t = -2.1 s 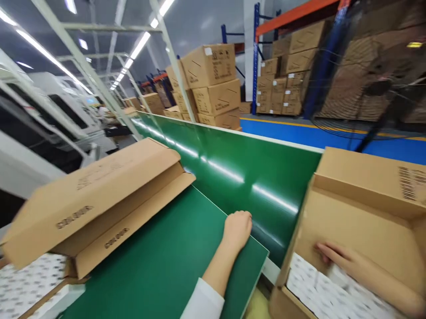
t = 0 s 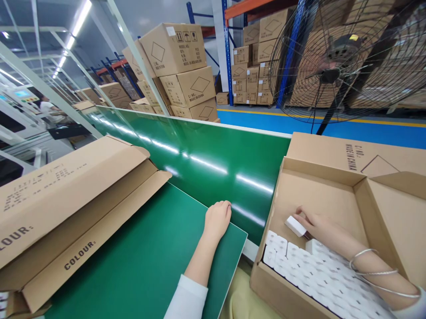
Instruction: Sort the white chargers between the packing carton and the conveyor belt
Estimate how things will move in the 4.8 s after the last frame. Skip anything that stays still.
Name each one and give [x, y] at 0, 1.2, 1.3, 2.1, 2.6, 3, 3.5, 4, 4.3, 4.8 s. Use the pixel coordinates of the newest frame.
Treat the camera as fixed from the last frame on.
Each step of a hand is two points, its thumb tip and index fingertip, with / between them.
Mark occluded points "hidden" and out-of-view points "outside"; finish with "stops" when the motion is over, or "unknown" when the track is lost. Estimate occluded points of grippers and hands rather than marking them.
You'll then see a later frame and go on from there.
single white charger: [296, 226] [289, 222] [287, 231] [298, 245] hidden hidden hidden hidden hidden hidden
right hand: [295, 214]/[296, 221] [290, 222]/[284, 218] [289, 230]/[283, 228] [296, 232]/[289, 238] [287, 232]/[279, 235] [273, 235]/[274, 240] [272, 241]/[281, 245] [272, 236]/[286, 249] [280, 233]/[276, 245] [279, 248]/[268, 262]

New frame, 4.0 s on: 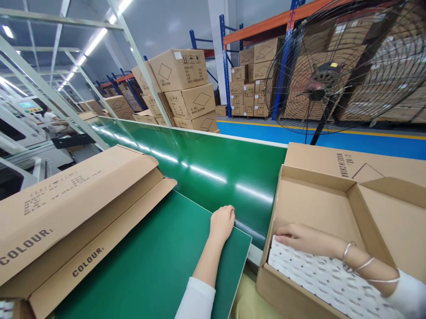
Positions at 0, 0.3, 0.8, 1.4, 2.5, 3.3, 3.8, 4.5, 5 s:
right hand: [275, 237]/[289, 250] [283, 233]/[279, 246] [282, 247]/[273, 262] [291, 228]/[281, 238] [302, 223]/[294, 239] [310, 225]/[299, 236] [313, 235]/[302, 238] [331, 236]/[311, 239] [337, 244]/[314, 240]

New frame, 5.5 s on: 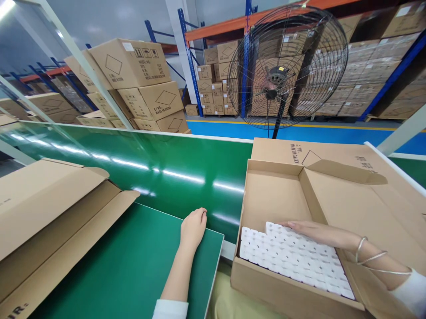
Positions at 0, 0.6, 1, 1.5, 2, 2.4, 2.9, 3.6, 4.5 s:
right hand: [290, 224]/[275, 224] [289, 224]/[275, 227] [283, 227]/[279, 233] [281, 228]/[280, 234] [279, 226]/[284, 236] [280, 227]/[286, 236] [275, 224]/[286, 235] [274, 226]/[265, 228] [274, 225]/[267, 230]

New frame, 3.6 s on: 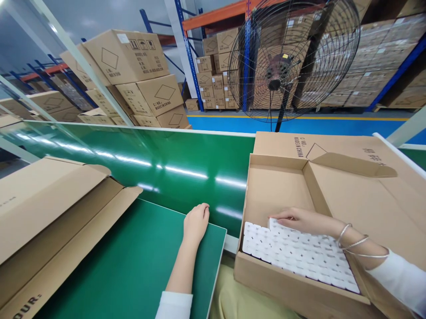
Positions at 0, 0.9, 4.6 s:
right hand: [277, 221]/[268, 223] [278, 220]/[270, 224] [328, 239]/[314, 234]

